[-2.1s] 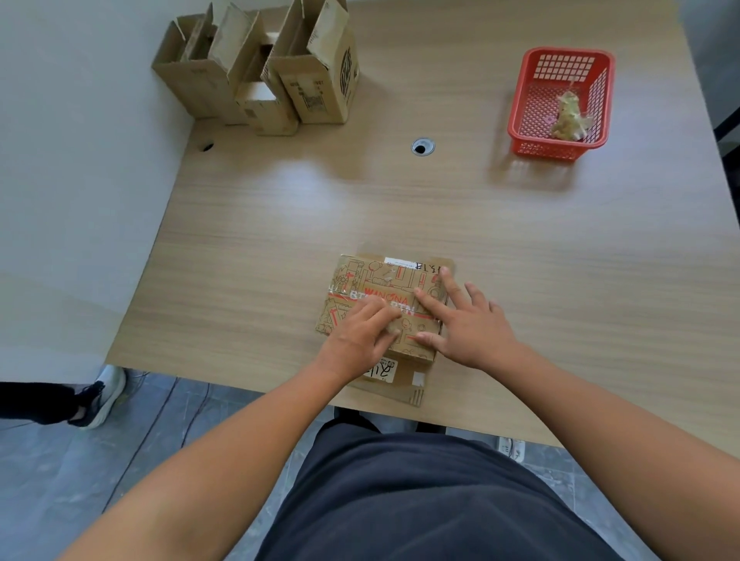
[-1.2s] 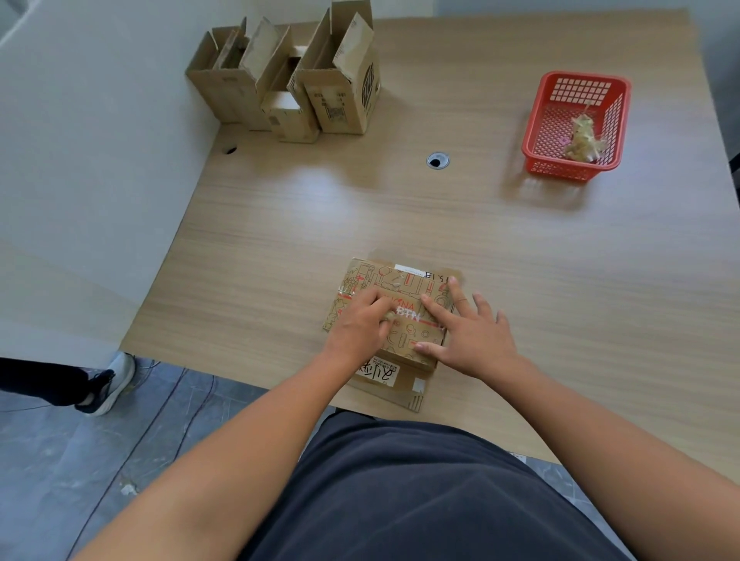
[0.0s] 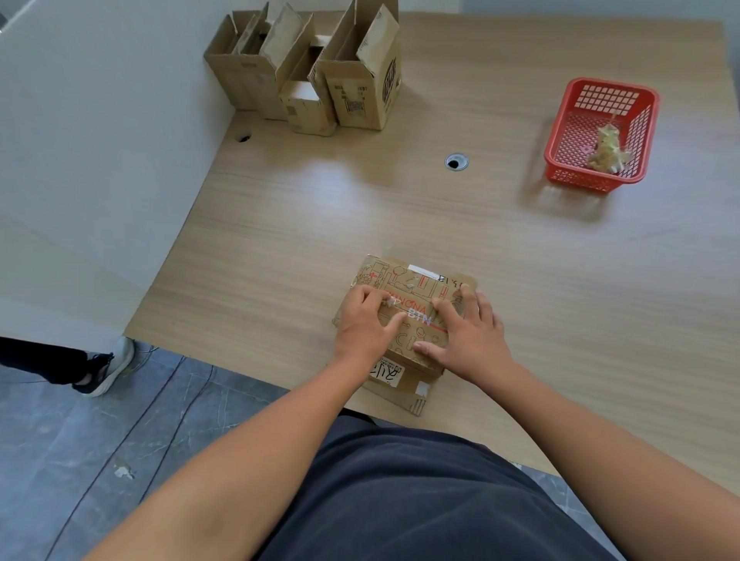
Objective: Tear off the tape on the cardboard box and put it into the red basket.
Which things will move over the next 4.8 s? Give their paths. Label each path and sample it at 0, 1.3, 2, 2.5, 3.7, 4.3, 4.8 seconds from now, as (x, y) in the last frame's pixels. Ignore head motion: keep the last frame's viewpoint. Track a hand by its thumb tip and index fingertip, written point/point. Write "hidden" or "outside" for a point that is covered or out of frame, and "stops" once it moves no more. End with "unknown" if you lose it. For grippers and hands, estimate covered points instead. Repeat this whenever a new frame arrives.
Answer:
brown cardboard box with red print: (401, 326) (399, 323) (396, 323) (395, 322) (377, 313) (363, 311) (352, 311)
crumpled strip of clear tape: hidden hidden hidden hidden (355, 280) (339, 271) (311, 273)
left hand: (403, 313)/(389, 300) (368, 297)/(365, 293) (369, 292)/(361, 289) (348, 284)/(351, 283) (356, 283)/(351, 264) (355, 272)/(339, 266) (323, 274)/(324, 272)
right hand: (414, 342)/(436, 300) (404, 332)/(411, 291) (401, 332)/(410, 291) (398, 333)/(409, 293) (361, 325)/(403, 290) (350, 317)/(394, 278) (337, 316)/(376, 268)

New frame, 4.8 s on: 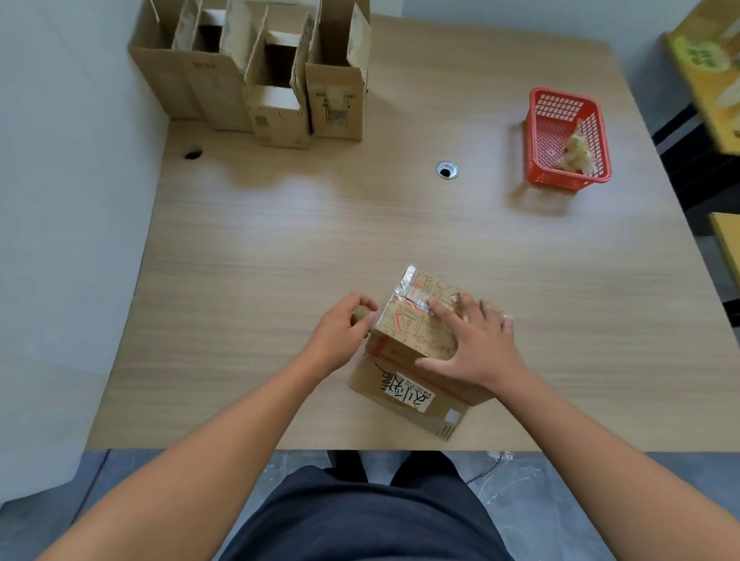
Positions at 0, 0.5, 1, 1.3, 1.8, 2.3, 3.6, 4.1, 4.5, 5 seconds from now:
brown cardboard box with red print: (425, 349) (455, 357) (468, 361) (459, 358) (464, 356) (462, 362) (445, 336) stops
crumpled strip of clear tape: (362, 315) (381, 307) (394, 297) (392, 299) (389, 303) (386, 306) hidden hidden hidden hidden
left hand: (376, 313)/(378, 310) (399, 307)/(403, 294) (418, 305)/(420, 290) (401, 300)/(399, 301) (403, 282)/(402, 298) (408, 300)/(408, 302) (391, 345)/(406, 328) (392, 338)/(407, 327) (388, 341)/(398, 332) (390, 342)/(404, 332)
right hand: (418, 360)/(433, 296) (452, 334)/(444, 294) (460, 313)/(443, 296) (445, 311)/(440, 291) (428, 327)/(443, 296) (427, 336)/(442, 304) (422, 360)/(432, 321) (418, 352)/(427, 313) (426, 350)/(423, 314) (422, 355)/(420, 320)

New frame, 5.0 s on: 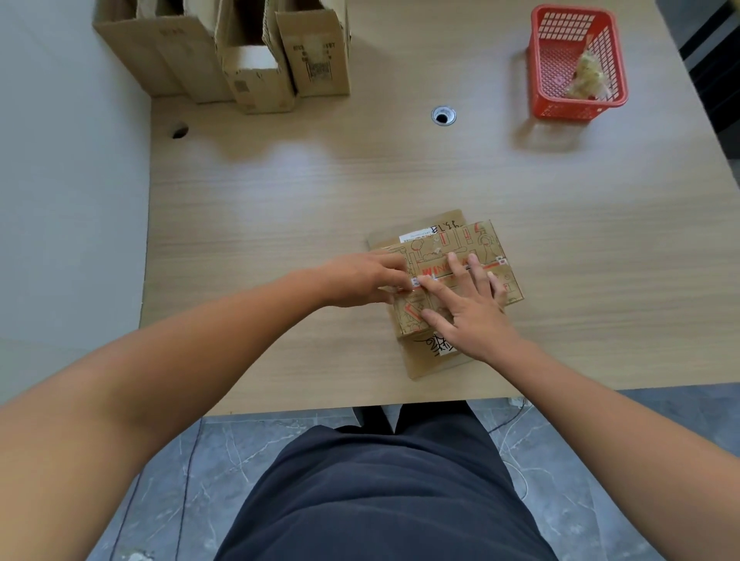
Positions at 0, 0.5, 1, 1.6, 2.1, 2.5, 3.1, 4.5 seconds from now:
brown cardboard box with red print: (449, 287) (452, 286) (453, 290) (454, 294) (455, 294) (454, 295) (452, 300) (453, 330)
left hand: (392, 300)/(405, 289) (395, 305)/(413, 292) (409, 317)/(417, 304) (422, 323)/(429, 311) (419, 318)/(415, 312) (391, 332)/(400, 309) (409, 321)/(410, 318) (386, 313)/(388, 308)
right hand: (425, 309)/(422, 276) (419, 312)/(425, 289) (430, 315)/(436, 296) (439, 311)/(443, 302) (437, 310)/(437, 286) (430, 307)/(430, 269) (437, 361)/(429, 294) (417, 323)/(402, 283)

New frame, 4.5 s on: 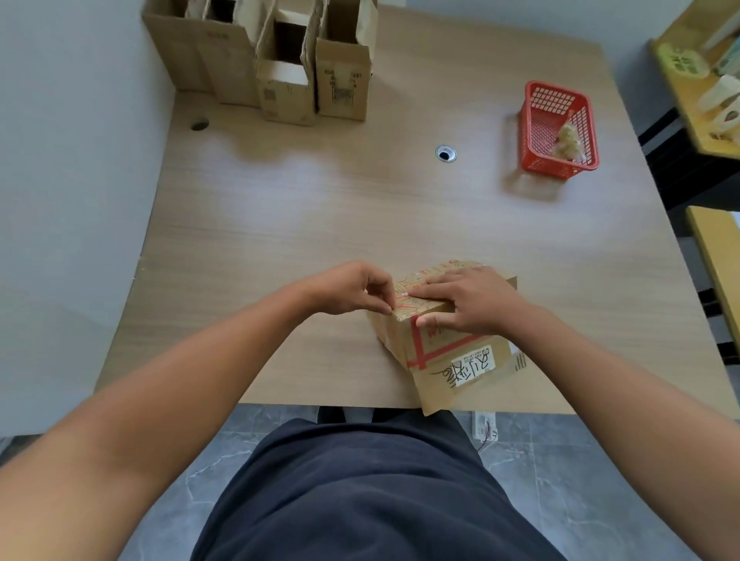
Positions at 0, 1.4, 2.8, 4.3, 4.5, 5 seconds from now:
brown cardboard box with red print: (449, 332) (423, 293) (443, 296) (455, 295) stops
crumpled strip of clear tape: hidden (349, 302) (356, 305) (386, 278) (398, 292) (407, 324)
left hand: (387, 311)/(390, 307) (353, 306)/(363, 288) (350, 296)/(352, 292) (392, 276)/(388, 274) (397, 294)/(394, 293) (418, 336)/(407, 314)
right hand: (419, 319)/(404, 287) (373, 283)/(363, 260) (373, 309)/(391, 277) (428, 325)/(425, 279) stops

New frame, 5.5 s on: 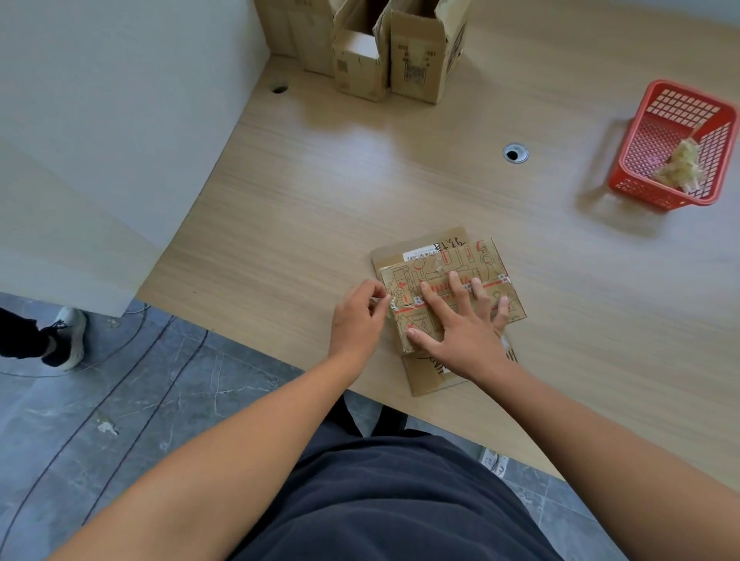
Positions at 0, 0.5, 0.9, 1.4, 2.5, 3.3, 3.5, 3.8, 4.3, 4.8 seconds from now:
brown cardboard box with red print: (450, 303) (449, 303) (450, 304) (446, 307) (439, 309) (437, 309) (436, 307) (432, 308) (421, 297) (416, 286)
crumpled strip of clear tape: (383, 301) (384, 307) (385, 307) (377, 308) (376, 306) (375, 310) (369, 308) (360, 305) (357, 272) (351, 261)
left hand: (387, 297)/(387, 300) (393, 298)/(384, 294) (392, 304)/(388, 305) (371, 294)/(368, 300) (374, 302)/(369, 308) (382, 305)/(379, 305) (370, 300)/(371, 303) (356, 296)/(358, 301) (362, 272)/(360, 269) (367, 288)/(359, 251)
right hand: (409, 326)/(426, 281) (409, 327)/(425, 281) (409, 326)/(426, 279) (403, 328)/(421, 281) (395, 330)/(415, 283) (394, 331)/(412, 286) (391, 331)/(411, 285) (390, 334)/(408, 286) (374, 320)/(399, 278) (370, 306)/(399, 269)

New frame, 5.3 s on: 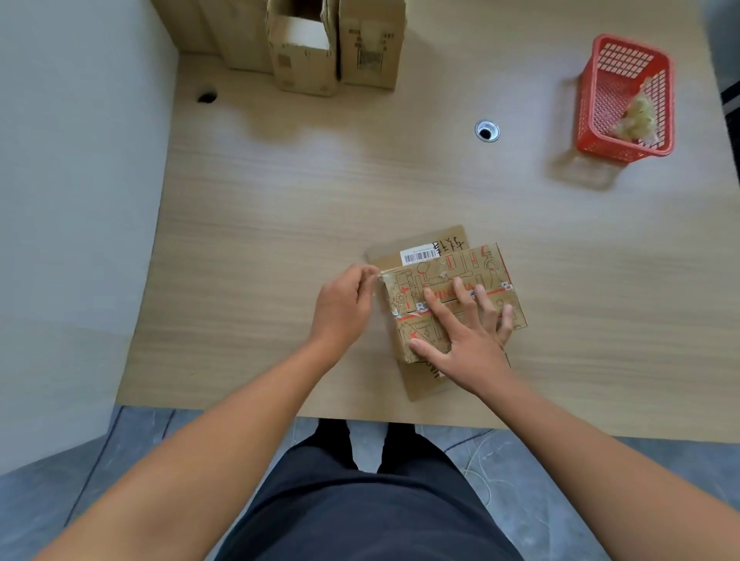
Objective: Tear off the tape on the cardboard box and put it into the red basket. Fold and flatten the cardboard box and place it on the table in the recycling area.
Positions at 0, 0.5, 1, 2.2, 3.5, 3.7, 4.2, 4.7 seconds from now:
brown cardboard box with red print: (449, 307) (449, 303) (510, 276) (663, 226) (491, 283) (487, 285) (478, 289) (475, 290)
crumpled strip of clear tape: (378, 275) (374, 263) (445, 223) (691, 109) (662, 124) stops
left hand: (371, 276)/(375, 274) (397, 275)/(376, 257) (432, 221)/(427, 227) (651, 134)/(653, 111) (489, 303)/(461, 247) (474, 297)/(458, 247) (441, 349)/(458, 324) (464, 347)/(450, 338)
right hand: (413, 339)/(428, 289) (398, 338)/(427, 286) (464, 304)/(485, 254) (649, 216)/(665, 193) (506, 301)/(516, 265) (500, 303)/(514, 266) (482, 312)/(490, 280) (481, 310)/(486, 280)

